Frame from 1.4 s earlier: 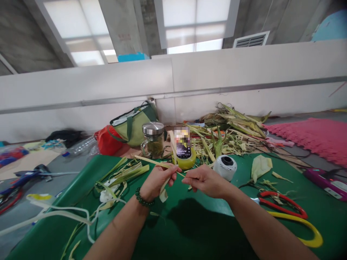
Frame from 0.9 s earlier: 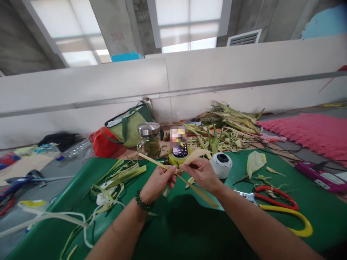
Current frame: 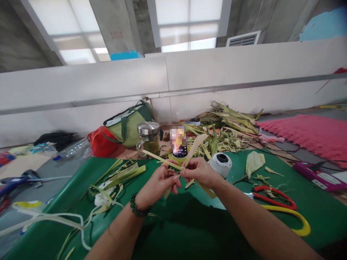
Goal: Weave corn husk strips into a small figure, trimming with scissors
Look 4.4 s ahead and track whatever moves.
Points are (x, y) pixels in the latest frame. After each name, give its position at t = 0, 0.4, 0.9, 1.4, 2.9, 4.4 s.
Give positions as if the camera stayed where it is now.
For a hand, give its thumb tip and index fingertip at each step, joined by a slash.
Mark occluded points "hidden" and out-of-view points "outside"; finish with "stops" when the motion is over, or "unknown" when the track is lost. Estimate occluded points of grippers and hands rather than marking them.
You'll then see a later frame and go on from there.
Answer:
left hand: (184, 176)/(180, 168) (183, 179)/(180, 186) (180, 179)/(179, 168) (177, 182)/(179, 160) (182, 166)/(182, 168) (184, 168)/(180, 177)
right hand: (178, 175)/(180, 173) (180, 184)/(181, 177) (179, 180)/(183, 173) (183, 178)/(185, 171) (180, 168)/(178, 168) (177, 172)/(184, 181)

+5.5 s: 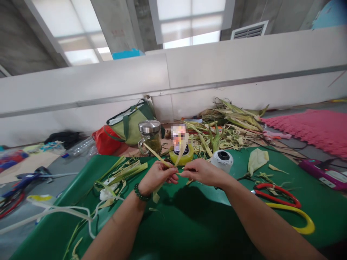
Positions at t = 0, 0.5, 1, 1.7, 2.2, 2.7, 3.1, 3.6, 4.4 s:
right hand: (180, 174)/(187, 180) (198, 142)/(201, 146) (171, 174)/(172, 177) (178, 168)/(175, 169) (169, 183)/(166, 185) (168, 182)/(168, 184) (175, 166)/(180, 172) (183, 155)/(185, 164) (174, 177)/(170, 179)

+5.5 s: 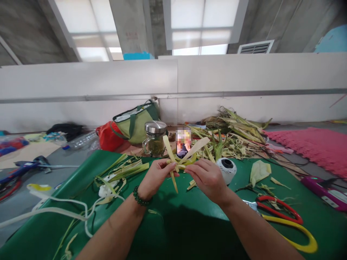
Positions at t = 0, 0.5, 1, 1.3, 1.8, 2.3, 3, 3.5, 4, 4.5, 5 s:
knotted pale corn husk strips: (178, 165) (181, 170) (181, 168) (180, 169) (180, 169) (183, 172) (186, 171) (184, 170) (185, 169) (185, 172) (188, 178)
left hand: (182, 163)/(180, 169) (188, 173)/(182, 175) (188, 172)/(181, 170) (187, 173)/(177, 172) (188, 173)/(178, 172) (191, 178)/(182, 174) (191, 176)/(185, 174) (181, 177)/(180, 177) (183, 175)/(180, 178) (181, 181)/(187, 168) (198, 187)/(193, 188)
right hand: (187, 169)/(185, 172) (187, 172)/(183, 176) (185, 171)/(186, 173) (186, 177)/(177, 174) (186, 171)/(181, 171) (184, 174)/(180, 168) (187, 172)/(189, 175) (186, 174)/(184, 169) (188, 171)/(187, 168) (187, 174)/(188, 180) (199, 167)/(192, 169)

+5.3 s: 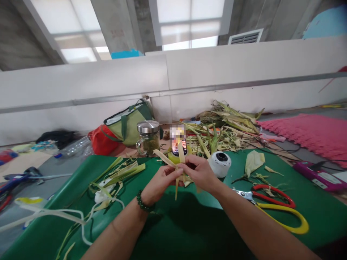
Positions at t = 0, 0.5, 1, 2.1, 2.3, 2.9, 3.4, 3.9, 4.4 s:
knotted pale corn husk strips: (179, 170) (178, 168) (172, 167) (182, 170) (183, 172) (181, 173) (180, 171) (171, 185) (175, 167)
left hand: (186, 170)/(185, 175) (181, 162)/(178, 175) (181, 167)/(174, 178) (189, 169)/(186, 179) (194, 180)/(189, 188) (189, 166)/(184, 176) (186, 166)/(184, 177) (191, 186)/(183, 191) (179, 159)/(181, 172)
right hand: (179, 164)/(186, 171) (179, 167)/(182, 164) (184, 172)/(179, 158) (182, 165)/(184, 170) (181, 171)/(182, 176) (185, 169)/(186, 174) (185, 163)/(181, 163) (176, 176)/(175, 182) (179, 167)/(188, 169)

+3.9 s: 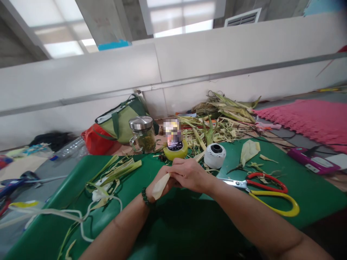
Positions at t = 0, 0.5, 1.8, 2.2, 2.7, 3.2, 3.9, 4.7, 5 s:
knotted pale corn husk strips: (165, 181) (168, 162) (176, 164) (180, 163) (179, 162) (178, 166) (179, 170) (179, 169) (177, 172)
left hand: (186, 179)/(177, 185) (171, 154)/(175, 166) unknown
right hand: (170, 172)/(170, 177) (173, 163)/(182, 163) (170, 173)/(173, 166) (172, 172)/(178, 168) (175, 165)/(177, 160) (176, 168)/(178, 164) (177, 175)/(180, 163) (180, 175)/(170, 163) (181, 177)/(164, 161)

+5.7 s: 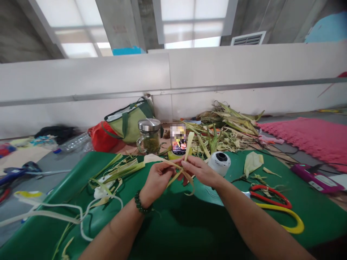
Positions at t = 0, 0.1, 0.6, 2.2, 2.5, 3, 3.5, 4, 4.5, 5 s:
knotted pale corn husk strips: (182, 168) (180, 168) (181, 168) (169, 180) (180, 172) (183, 179) (180, 177) (184, 170) (186, 175) (182, 177)
left hand: (179, 167)/(183, 168) (182, 169)/(182, 164) (186, 172)/(184, 174) (182, 174)/(183, 168) (182, 160)/(186, 175) (188, 173)/(182, 186) (185, 169)/(180, 173) (183, 174)/(178, 183) (179, 178)/(177, 188) (181, 177)/(180, 172)
right hand: (179, 163)/(177, 167) (178, 162)/(184, 168) (181, 161)/(185, 168) (175, 180)/(171, 182) (182, 161)/(185, 165) (191, 179)/(193, 184) (189, 175)/(187, 178) (183, 177)/(181, 173) (188, 179)/(187, 177) (184, 182)/(175, 172)

